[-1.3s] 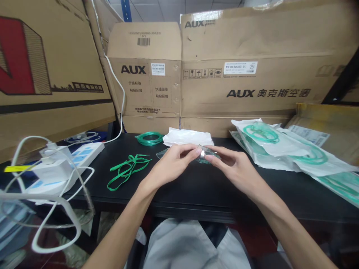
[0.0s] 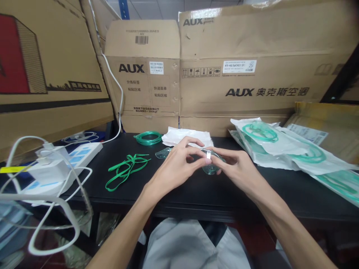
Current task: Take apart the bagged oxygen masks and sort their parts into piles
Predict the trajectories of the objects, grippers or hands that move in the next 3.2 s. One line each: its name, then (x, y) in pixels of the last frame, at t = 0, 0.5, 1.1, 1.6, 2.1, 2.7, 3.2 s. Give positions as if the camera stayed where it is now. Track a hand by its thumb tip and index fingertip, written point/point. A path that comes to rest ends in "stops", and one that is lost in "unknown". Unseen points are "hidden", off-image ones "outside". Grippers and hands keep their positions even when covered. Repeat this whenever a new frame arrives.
clear oxygen mask: (211, 163) (213, 168) (206, 170) (205, 170) (196, 161) (172, 153) (170, 153)
metal nose clip: (209, 155) (204, 162) (179, 171) (161, 178) stops
left hand: (212, 161)/(210, 162) (208, 169)/(211, 155) (188, 168)/(187, 166) (164, 183)/(167, 174) (164, 165)/(166, 157) (163, 154)/(163, 152) (161, 153)/(163, 150)
right hand: (208, 156)/(203, 148) (208, 161)/(205, 155) (207, 172)/(203, 165) (207, 172)/(203, 164) (196, 164)/(195, 159) (175, 152)/(173, 147) (173, 154)/(166, 149)

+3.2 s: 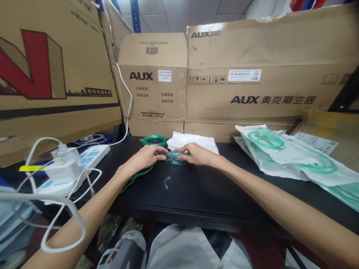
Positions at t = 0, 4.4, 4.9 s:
right hand: (178, 158)/(172, 153) (253, 185)/(246, 178) (231, 171)/(228, 166)

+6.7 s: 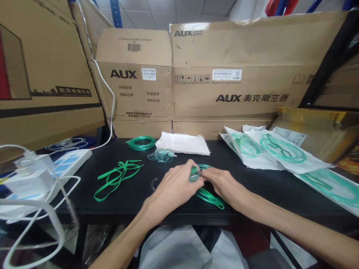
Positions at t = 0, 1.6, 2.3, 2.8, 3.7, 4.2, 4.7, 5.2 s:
coiled green tubing: (209, 188) hidden (203, 156) (156, 126) (139, 142) stops
clear oxygen mask: (195, 174) (188, 171) (178, 171) (178, 171) (178, 171) (184, 170) (196, 163) (203, 157)
green elastic strap: (210, 197) (203, 174) (201, 171) (201, 171) (201, 171) (185, 164) (187, 169) (196, 178)
metal nose clip: hidden hidden hidden (171, 168) (171, 168) (179, 171) hidden hidden
left hand: (202, 178)/(198, 176) (200, 169)/(200, 167) (189, 149)/(190, 144) (143, 120)/(146, 120) (142, 128)/(138, 125) (180, 174)/(182, 165) (189, 162)/(191, 157) (205, 170)/(207, 170)

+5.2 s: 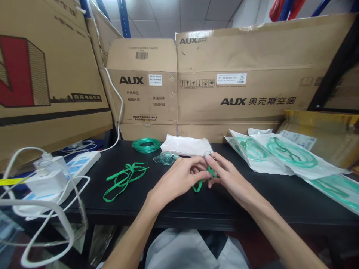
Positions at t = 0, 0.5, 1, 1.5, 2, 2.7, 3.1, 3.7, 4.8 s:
clear oxygen mask: (209, 161) (214, 162) (222, 158) (219, 161) (233, 156) (214, 166) (217, 163) (214, 165) (220, 183)
green elastic strap: (202, 181) (210, 176) (209, 167) (208, 173) (209, 173) (209, 184) (209, 184) (209, 183) (206, 183)
left hand: (211, 173)/(213, 174) (208, 172)/(208, 180) (203, 168)/(204, 173) (217, 174)/(214, 170) (203, 169)/(202, 171) (203, 171)/(202, 176) (207, 175)/(204, 177) (205, 171)/(200, 180) (210, 191)/(207, 182)
right hand: (207, 157)/(203, 165) (205, 162)/(204, 165) (217, 158)/(216, 160) (212, 158)/(214, 164) (224, 154)/(225, 156) (207, 164)/(209, 168) (211, 161)/(214, 166) (207, 163)/(210, 168) (211, 181)/(215, 190)

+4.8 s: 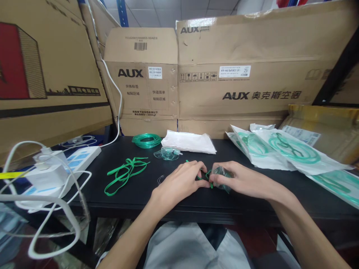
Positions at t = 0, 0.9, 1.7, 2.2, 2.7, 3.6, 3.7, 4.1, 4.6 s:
clear oxygen mask: (222, 178) (238, 164) (212, 165) (212, 163) (211, 154) (212, 162) (212, 160) (211, 161) (213, 165)
green elastic strap: (206, 178) (157, 143) (131, 167) stops
metal nose clip: hidden hidden (213, 160) (209, 157) (205, 154) (210, 157) (211, 154) (208, 153) (210, 156)
left hand: (211, 185)/(208, 177) (162, 147)/(157, 149) (215, 164)/(210, 169) (211, 154)/(212, 162) (205, 152)/(211, 156) (210, 158)/(209, 154) (209, 154)/(207, 152) (210, 158)/(209, 162) (211, 162)/(211, 163)
right hand: (212, 176)/(216, 185) (226, 158)/(227, 169) (203, 168)/(209, 170) (202, 166)/(200, 152) (212, 155)/(208, 144) (211, 157)/(204, 148) (211, 155)/(206, 146) (209, 157)/(203, 149) (211, 158)/(203, 153)

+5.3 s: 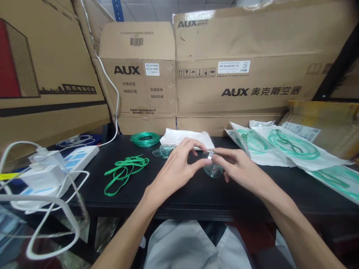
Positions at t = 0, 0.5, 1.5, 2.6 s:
clear oxygen mask: (213, 166) (213, 168) (208, 168) (171, 151)
metal nose clip: (210, 155) (204, 160) hidden (158, 180)
left hand: (211, 161)/(211, 154) (208, 168)/(211, 154) (191, 175)/(189, 174) (166, 149)/(169, 146)
right hand: (210, 157)/(203, 156) (207, 158)/(203, 158) (207, 167)/(207, 163) (179, 150)/(176, 144)

